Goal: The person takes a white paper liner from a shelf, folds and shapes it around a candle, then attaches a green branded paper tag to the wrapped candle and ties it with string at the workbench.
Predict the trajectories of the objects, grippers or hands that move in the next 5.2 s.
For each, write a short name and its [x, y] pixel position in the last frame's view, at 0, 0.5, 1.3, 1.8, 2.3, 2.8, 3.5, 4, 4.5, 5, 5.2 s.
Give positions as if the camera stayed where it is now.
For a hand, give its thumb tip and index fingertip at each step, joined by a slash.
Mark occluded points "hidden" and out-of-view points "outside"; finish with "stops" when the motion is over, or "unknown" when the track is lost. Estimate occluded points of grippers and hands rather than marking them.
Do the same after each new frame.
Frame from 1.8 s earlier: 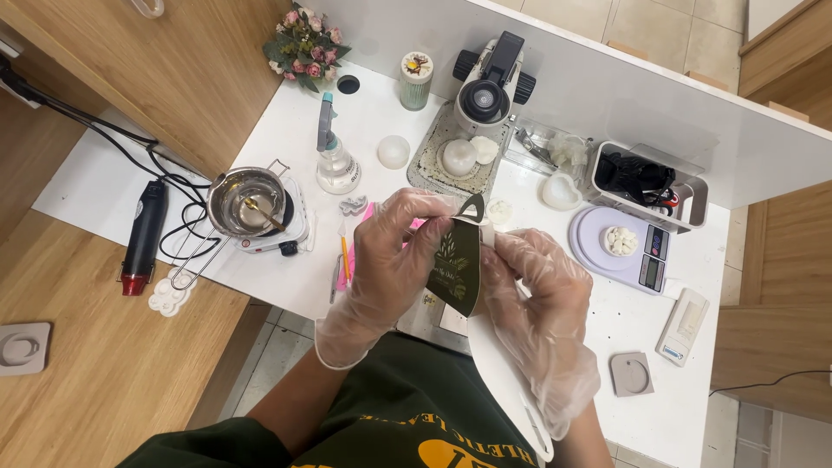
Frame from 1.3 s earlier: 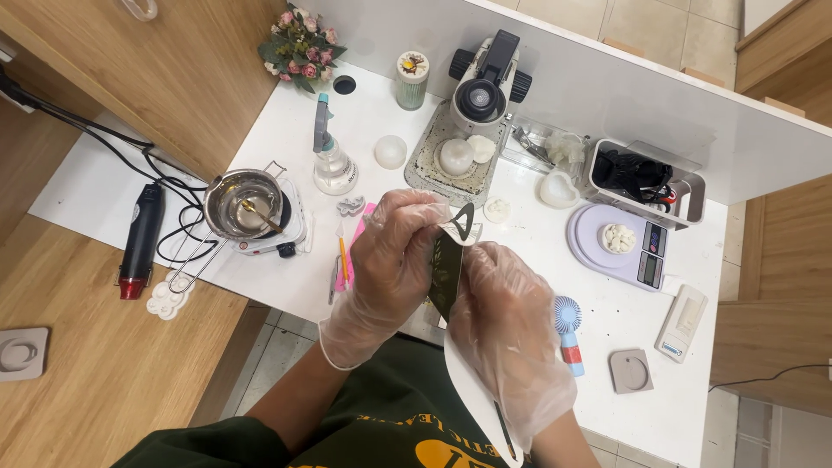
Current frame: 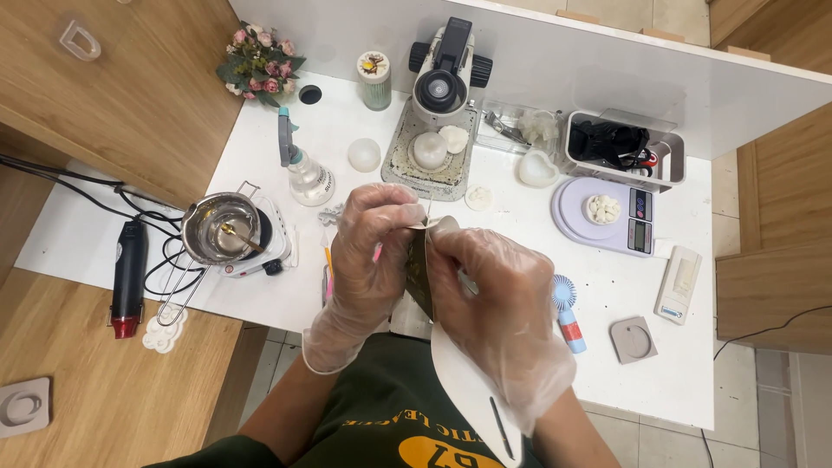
green and white folding paper gift box: [429, 283] [435, 292] [424, 304] [426, 302] [436, 315] [445, 328] [458, 256] [472, 273] [476, 249] stops
left hand: [411, 220]/[413, 215] [415, 224]/[414, 219] [430, 227]/[438, 228] [432, 234]/[438, 232] [454, 250]/[450, 246] [456, 267]/[457, 266] [433, 234]/[424, 206] [470, 244]/[483, 240] [470, 229]/[473, 218] [470, 221]/[480, 227] [466, 221]/[479, 229]
right hand: [430, 251]/[433, 245] [442, 237]/[448, 233] [460, 247]/[459, 243] [465, 244]/[461, 239] [476, 249]/[472, 251] [490, 262]/[489, 264] [509, 227]/[515, 222] [507, 224]/[514, 227] [495, 254]/[536, 207] [474, 290]/[512, 201] [472, 287]/[505, 203]

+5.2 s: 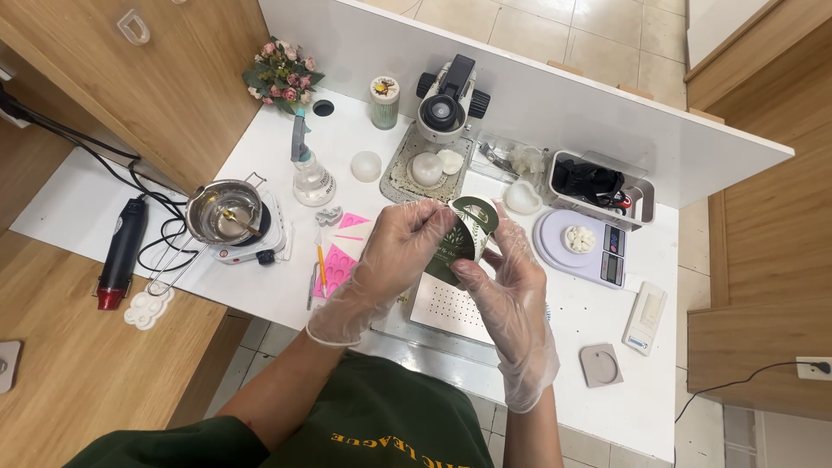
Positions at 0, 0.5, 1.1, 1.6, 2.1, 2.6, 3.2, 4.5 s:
green and white folding paper gift box: [460, 241] [452, 245] [451, 252] [455, 249] [470, 242] [452, 234] [435, 247] [428, 244]
left hand: [452, 212]/[463, 225] [457, 231]/[468, 234] [455, 237]/[468, 240] [465, 229]/[470, 238] [456, 232]/[454, 230] [388, 257]/[352, 171] [433, 233]/[438, 192] [380, 197]/[399, 213]
right hand: [452, 266]/[488, 202] [460, 263]/[491, 209] [467, 262]/[485, 220] [464, 265]/[480, 214] [475, 269]/[500, 207] [497, 250]/[501, 195] [444, 257]/[443, 216] [453, 221]/[442, 220]

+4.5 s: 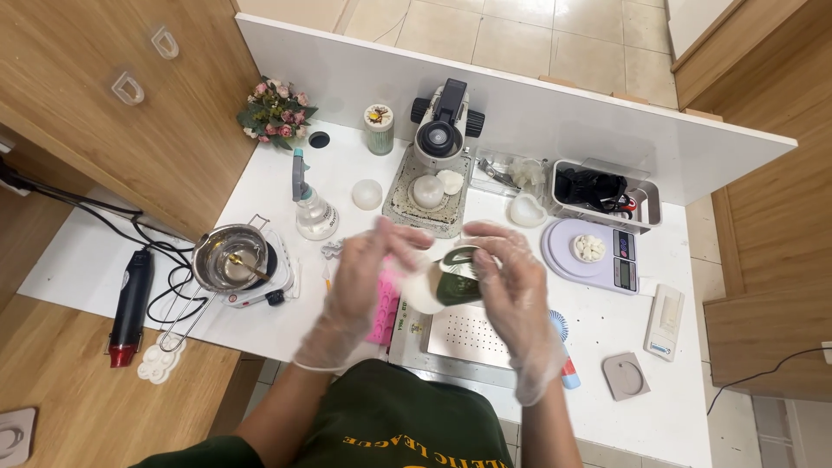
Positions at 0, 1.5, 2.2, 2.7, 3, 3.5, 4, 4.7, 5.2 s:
green and white folding paper gift box: [450, 278] [333, 315] [417, 237] [467, 223] [469, 220] [476, 220] [468, 216] [456, 216] [426, 235]
white textured candle: [450, 182] hidden [470, 267] [490, 262] [485, 252] [492, 238] [480, 228] [472, 226] [437, 233]
left hand: [397, 235]/[416, 247] [330, 320]/[294, 287] [433, 250]/[397, 200] [474, 246]/[446, 195] [475, 245]/[450, 197] [489, 248]/[453, 202] [471, 236]/[450, 203] [462, 232]/[439, 198] [408, 211]/[443, 204]
right hand: [474, 253]/[461, 251] [452, 180]/[453, 172] [485, 254]/[480, 232] [478, 271]/[502, 244] [488, 261]/[508, 228] [494, 251]/[517, 220] [479, 260]/[492, 221] [475, 252]/[483, 238] [465, 263]/[457, 253]

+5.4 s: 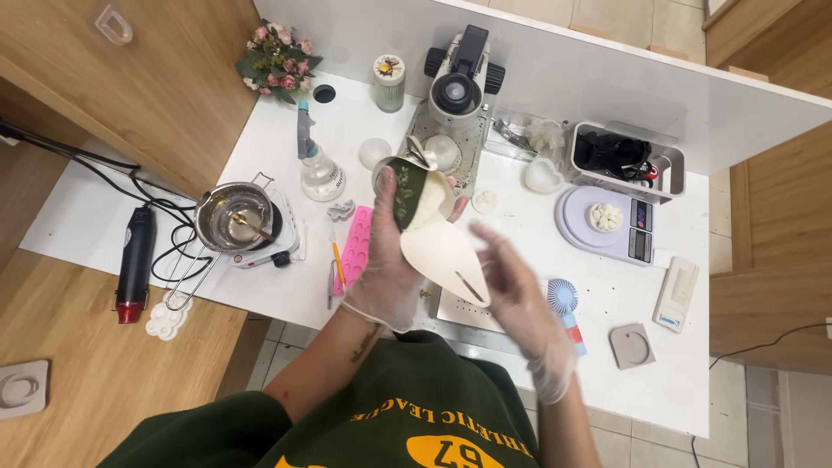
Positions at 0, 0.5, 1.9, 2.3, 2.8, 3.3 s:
green and white folding paper gift box: [419, 208] [449, 225] [467, 242] [460, 225] [454, 252] hidden
left hand: [390, 172]/[427, 169] [416, 187]/[444, 173] [461, 223]/[458, 212] [458, 230]/[456, 216] [457, 230]/[454, 217] [469, 240]/[464, 240]
right hand: [473, 273]/[471, 230] [503, 231]/[491, 230] [491, 224]/[487, 237] [476, 230]/[483, 212] [464, 230]/[468, 220] [475, 256]/[480, 249]

